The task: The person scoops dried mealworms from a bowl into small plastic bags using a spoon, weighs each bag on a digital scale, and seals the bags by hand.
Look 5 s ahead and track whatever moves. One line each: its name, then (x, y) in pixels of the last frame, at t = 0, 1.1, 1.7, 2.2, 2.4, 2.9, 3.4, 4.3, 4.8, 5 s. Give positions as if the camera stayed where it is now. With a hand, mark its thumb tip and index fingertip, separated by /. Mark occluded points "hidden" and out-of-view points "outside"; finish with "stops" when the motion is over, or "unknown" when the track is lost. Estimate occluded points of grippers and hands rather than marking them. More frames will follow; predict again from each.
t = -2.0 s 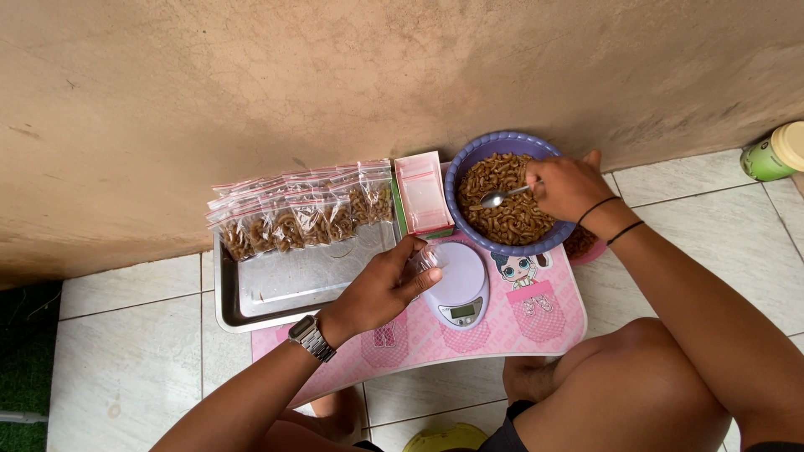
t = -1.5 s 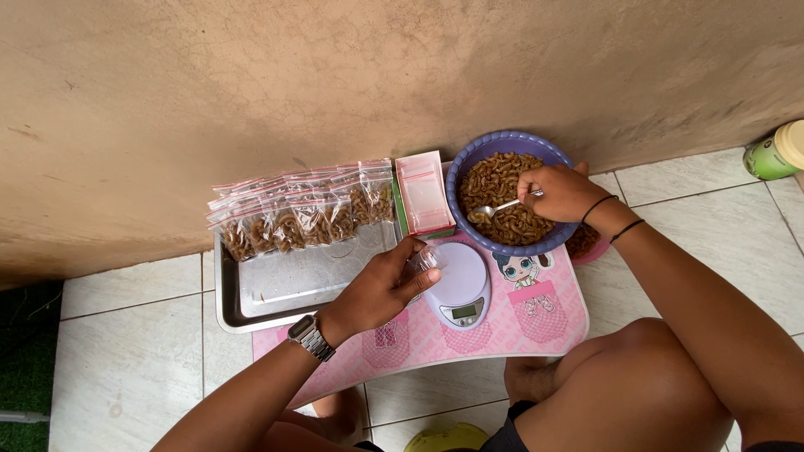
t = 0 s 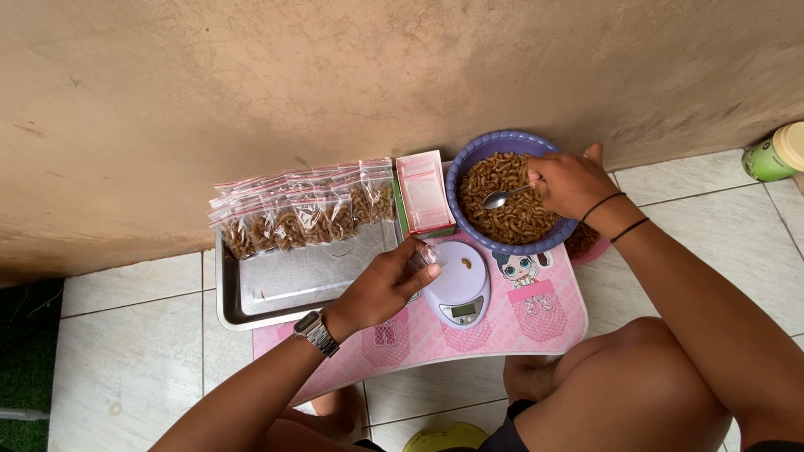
metal spoon: (516, 192) (489, 224) (502, 186) (511, 205) (512, 201) (503, 206) (466, 219) (508, 202) (517, 199) (507, 202)
right hand: (538, 183)/(539, 185) (510, 219)/(514, 219) (531, 181)/(528, 179) (529, 199)/(525, 209) (534, 193)/(529, 204) (533, 196)/(532, 205) (494, 213)/(477, 212) (530, 204)/(515, 204) (540, 198)/(535, 199) (531, 198)/(527, 199)

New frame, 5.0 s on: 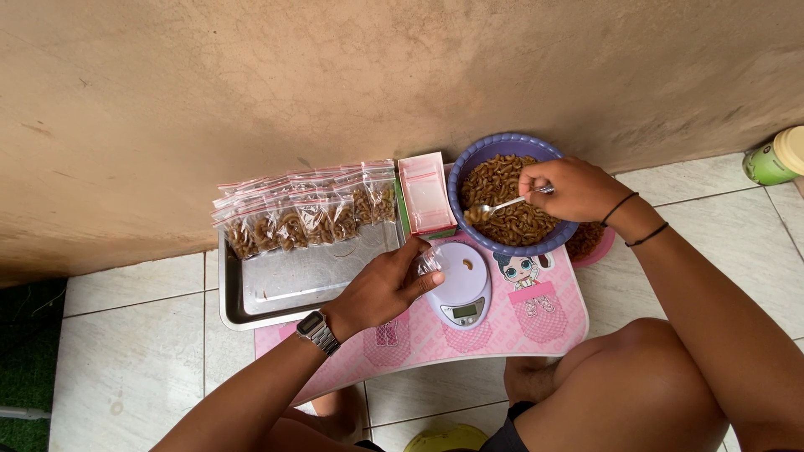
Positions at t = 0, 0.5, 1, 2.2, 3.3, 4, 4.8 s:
metal spoon: (509, 203) (478, 238) (451, 227) (518, 194) (522, 201) (478, 245) (452, 225)
small clear zip bag: (427, 264) (432, 267) (417, 247) (419, 248) (424, 263) (439, 274) (422, 248)
left hand: (440, 279)/(430, 259) (444, 279)/(432, 266) (430, 261)/(424, 237) (429, 258)/(426, 253) (437, 282)/(425, 254) (453, 294)/(438, 270) (437, 260)/(425, 242)
right hand: (532, 200)/(528, 201) (501, 234)/(499, 234) (487, 217)/(463, 226) (540, 186)/(543, 188) (545, 193)/(546, 199) (495, 239)/(497, 239) (470, 218)/(461, 217)

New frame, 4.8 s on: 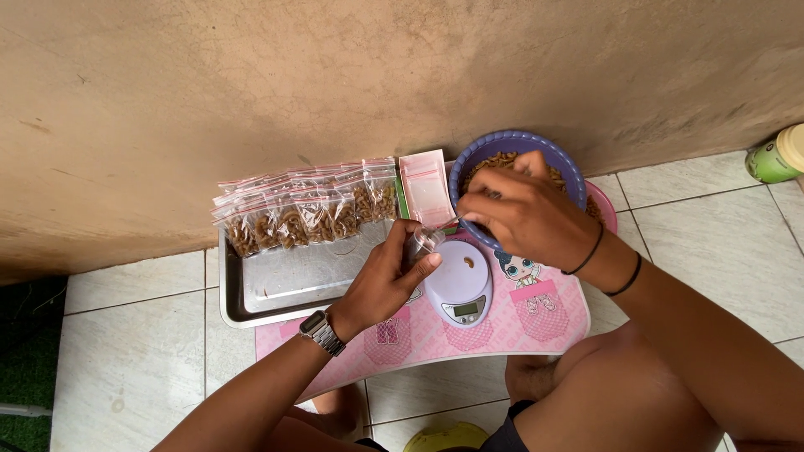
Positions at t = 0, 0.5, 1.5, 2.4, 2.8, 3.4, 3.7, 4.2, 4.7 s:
metal spoon: (452, 222) (518, 185) (495, 206) (463, 214) (511, 176) (508, 201) (511, 195) (494, 214) (464, 210)
left hand: (437, 258)/(426, 240) (441, 267)/(424, 251) (437, 271)/(421, 250) (433, 260)/(423, 252) (437, 274)/(428, 257) (438, 275)/(429, 259) (438, 276)/(428, 260) (440, 278)/(430, 261) (430, 260)/(436, 243)
right hand: (470, 215)/(461, 214) (541, 179)/(541, 181) (521, 199)/(524, 204) (489, 203)/(472, 207) (540, 175)/(529, 173) (526, 191)/(524, 200) (532, 188)/(532, 193) (519, 203)/(517, 209) (508, 202)/(480, 207)

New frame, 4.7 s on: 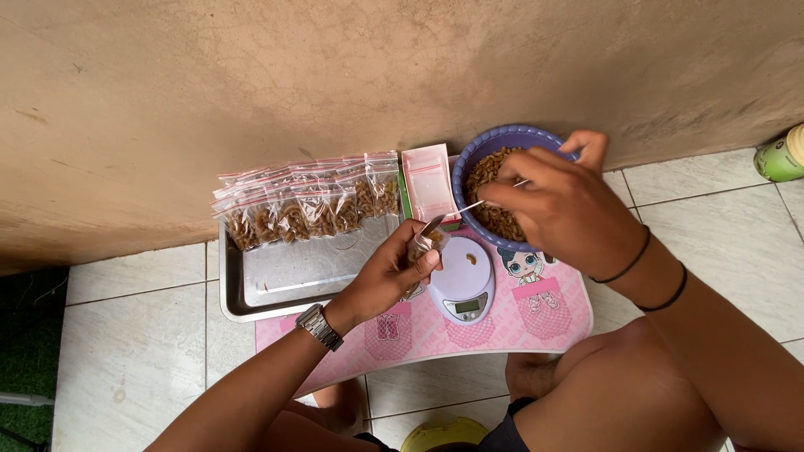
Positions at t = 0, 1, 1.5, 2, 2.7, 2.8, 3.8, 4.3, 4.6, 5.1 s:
metal spoon: (471, 206) (499, 191) (518, 199) stops
small clear zip bag: (425, 251) (415, 243) (408, 250) (408, 256) (415, 255) (415, 249) (428, 242) (421, 244) stops
left hand: (434, 256)/(440, 240) (431, 253)/(426, 239) (430, 265)/(423, 245) (438, 273)/(422, 252) (423, 246)/(431, 237) (405, 234)/(421, 224) (422, 240)/(425, 244) (437, 257)/(420, 245) (432, 253)/(414, 243) (435, 262)/(413, 235)
right hand: (514, 198)/(486, 203) (510, 206)/(514, 206) (476, 264)/(464, 257) (499, 212)/(496, 202) (437, 230)/(431, 235) (434, 224)/(433, 234) (436, 242)/(431, 235) (431, 239)/(435, 244) (434, 238)/(442, 245) (438, 231)/(447, 239)

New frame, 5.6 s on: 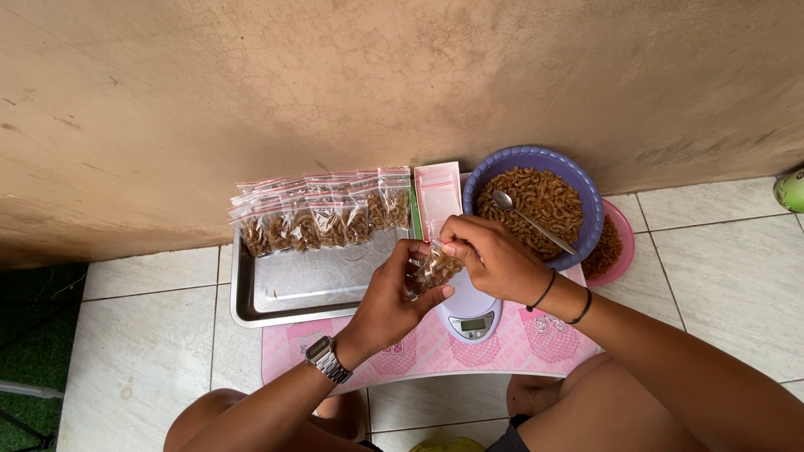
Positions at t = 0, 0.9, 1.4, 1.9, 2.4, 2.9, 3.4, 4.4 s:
small clear zip bag: (433, 267) (456, 274) (452, 272) (452, 272) (444, 283) stops
left hand: (455, 291)/(431, 255) (435, 293)/(433, 242) (433, 294)/(435, 248) (434, 297)/(436, 254) (435, 299)/(439, 255) (431, 305)/(430, 276) (429, 299)/(425, 278) (433, 303)/(427, 283)
right hand: (447, 242)/(452, 254) (472, 282)/(474, 270) (468, 268)/(466, 252) (471, 275)/(471, 265) (471, 290)/(458, 265) (463, 305)/(459, 268) (508, 356)/(496, 337) (495, 343)/(507, 341)

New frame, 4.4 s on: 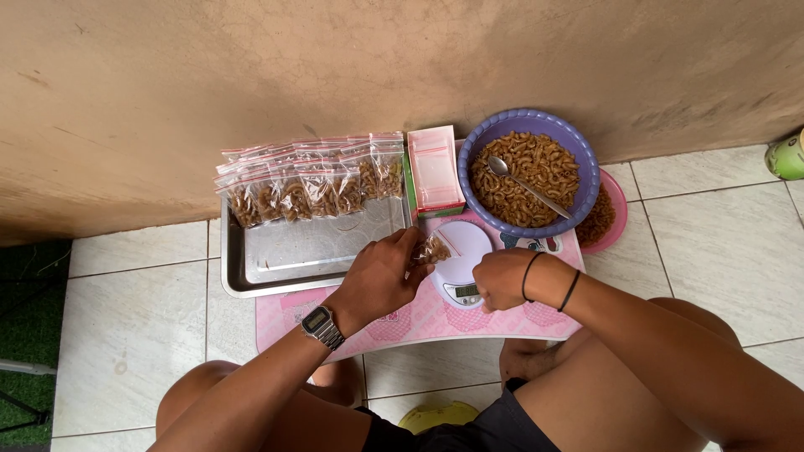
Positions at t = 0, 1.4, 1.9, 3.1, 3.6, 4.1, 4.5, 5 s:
small clear zip bag: (436, 249) (436, 252) (435, 257) (453, 248) (453, 247) (443, 249) (425, 238) (437, 220)
left hand: (427, 271)/(421, 251) (426, 275)/(422, 254) (430, 281)/(428, 230) (427, 264)/(428, 210) (428, 266)/(429, 212) (430, 269)/(430, 215) (430, 266)/(423, 231) (435, 241)/(420, 213)
right hand: (490, 311)/(502, 309) (481, 280)/(503, 275) (446, 281)/(438, 234) (459, 237)/(455, 219) (459, 240)/(454, 221) (466, 263)/(466, 242) (436, 244)/(432, 214) (444, 240)/(451, 233)

